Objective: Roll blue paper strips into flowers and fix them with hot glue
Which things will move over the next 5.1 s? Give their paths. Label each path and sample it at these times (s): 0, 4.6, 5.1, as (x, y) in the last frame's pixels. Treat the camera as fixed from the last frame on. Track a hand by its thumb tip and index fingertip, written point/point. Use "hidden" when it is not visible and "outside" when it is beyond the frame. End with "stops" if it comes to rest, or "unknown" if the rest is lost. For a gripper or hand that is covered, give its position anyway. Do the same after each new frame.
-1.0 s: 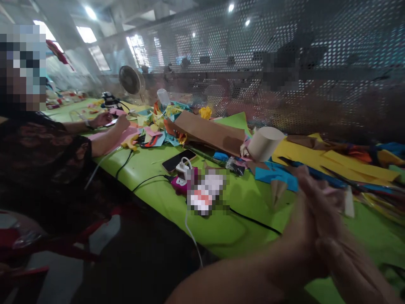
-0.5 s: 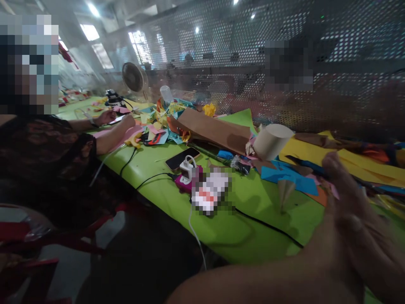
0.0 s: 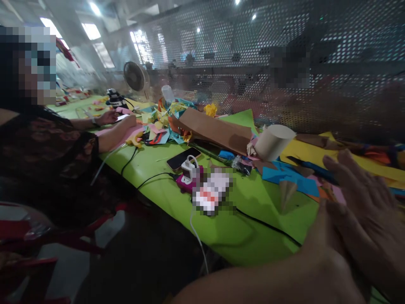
blue paper flower in brown cone: (287, 188) (330, 187) (288, 180)
left hand: (332, 192)/(403, 195) (329, 187)/(325, 183) (299, 197)/(277, 183)
right hand: (327, 201)/(323, 161) (395, 218)/(386, 213) outside/(391, 212)

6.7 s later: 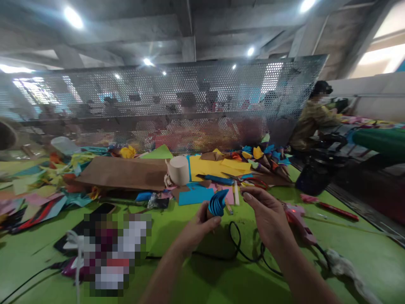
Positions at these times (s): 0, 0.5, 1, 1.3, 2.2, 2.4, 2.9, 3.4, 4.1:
blue paper flower in brown cone: (216, 205) (224, 212) stops
left hand: (222, 216)/(218, 206) (233, 228)/(232, 209) (227, 220)/(223, 203) (228, 220)/(226, 204) (230, 220)/(228, 210) (231, 221)/(228, 211) (228, 221)/(231, 208) stops
right hand: (244, 194)/(243, 189) (242, 195)/(241, 190) (240, 196)/(239, 192) (239, 198)/(238, 193) (235, 200)/(236, 196) (235, 199)/(236, 197) (239, 197)/(236, 193) (238, 199)/(236, 195) (237, 198)/(234, 193)

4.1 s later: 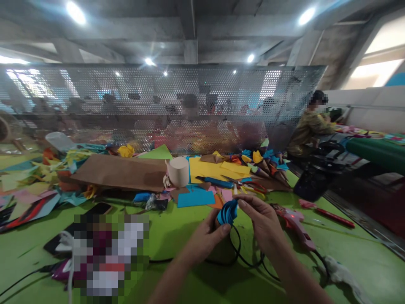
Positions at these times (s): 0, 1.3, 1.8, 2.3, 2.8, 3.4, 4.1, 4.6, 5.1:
blue paper flower in brown cone: (227, 215) (226, 214) (225, 213) (227, 218) (227, 216) (229, 221) (227, 223) (225, 224) (227, 229)
left hand: (230, 224)/(229, 210) (230, 223)/(229, 212) (228, 222)/(229, 208) (224, 220)/(236, 227) (230, 225)/(231, 213) (220, 229)/(226, 214) (228, 233)/(225, 211) (216, 218)/(222, 219) (225, 226)/(225, 216)
right hand: (239, 201)/(235, 196) (240, 199)/(235, 195) (239, 200)/(236, 193) (241, 202)/(238, 197) (239, 201)/(237, 198) (258, 199)/(243, 200) (250, 209)/(231, 205) (246, 213)/(227, 214) (246, 217)/(225, 221)

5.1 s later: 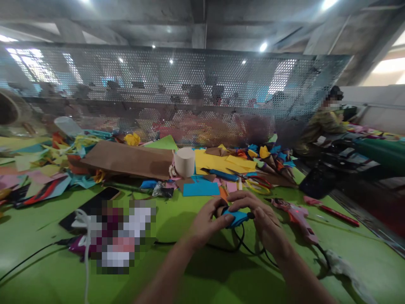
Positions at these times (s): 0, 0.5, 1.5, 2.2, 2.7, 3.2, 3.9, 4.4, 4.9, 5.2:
blue paper flower in brown cone: (234, 218) (234, 222) (236, 228) (238, 231) (238, 235) (243, 239) stops
pink hot glue gun: (298, 215) (298, 215) (295, 214) (289, 213) (287, 223) (286, 228) (281, 225) (282, 226) (268, 222) (269, 222)
left hand: (232, 216)/(231, 206) (232, 214)/(231, 210) (233, 221)/(231, 221) (234, 223)/(230, 225) (237, 228)/(232, 229) (239, 234)/(235, 231) (238, 240)/(236, 234) (239, 239)/(236, 232) (240, 242)/(233, 233) (240, 241)/(232, 233)
right hand: (256, 208)/(233, 210) (262, 207)/(235, 207) (292, 221)/(299, 223) (295, 226)/(285, 228) (292, 240)/(285, 237) (290, 252)/(272, 228) (285, 248)/(278, 238) (288, 246)/(278, 228) (283, 249)/(272, 232) unknown

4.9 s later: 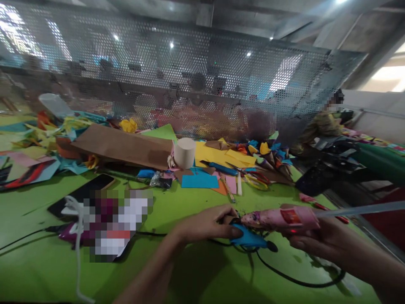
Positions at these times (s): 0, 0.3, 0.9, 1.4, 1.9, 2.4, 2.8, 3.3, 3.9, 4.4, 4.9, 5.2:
blue paper flower in brown cone: (246, 237) (247, 236) (244, 233) (244, 229) (244, 222) (240, 220) (239, 220) (238, 221) (238, 221) (238, 221) (234, 207) (223, 193)
pink hot glue gun: (286, 220) (289, 221) (296, 223) (293, 199) (276, 216) stops
left hand: (242, 237)/(234, 227) (242, 235)/(234, 227) (242, 233)/(237, 225) (243, 229)/(236, 224) (242, 223)/(236, 219) (241, 241)/(237, 221) (231, 230)/(232, 222) (229, 228)/(235, 221) (229, 229)/(238, 220) (230, 229)/(240, 220) (238, 226)/(235, 207) (236, 214)/(231, 199)

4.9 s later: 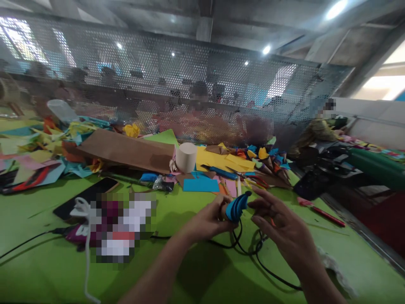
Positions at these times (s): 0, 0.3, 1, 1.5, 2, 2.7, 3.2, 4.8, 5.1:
blue paper flower in brown cone: (235, 209) (224, 196) (216, 182) (210, 179) (211, 181) (208, 179) (212, 183) (262, 138) (252, 136)
left hand: (239, 227)/(236, 209) (237, 215)/(232, 201) (223, 199)/(219, 190) (219, 197)/(215, 190) (220, 198)/(215, 190) (220, 194)/(213, 188) (222, 197)/(215, 192) (219, 194)/(216, 188) (219, 194)/(217, 191)
right hand: (253, 215)/(254, 190) (255, 209)/(254, 194) (252, 212)/(251, 201) (254, 209)/(252, 200) (256, 208)/(253, 201) (253, 209)/(249, 202) (251, 212)/(248, 205) (256, 141)/(259, 140) (247, 143)/(250, 142)

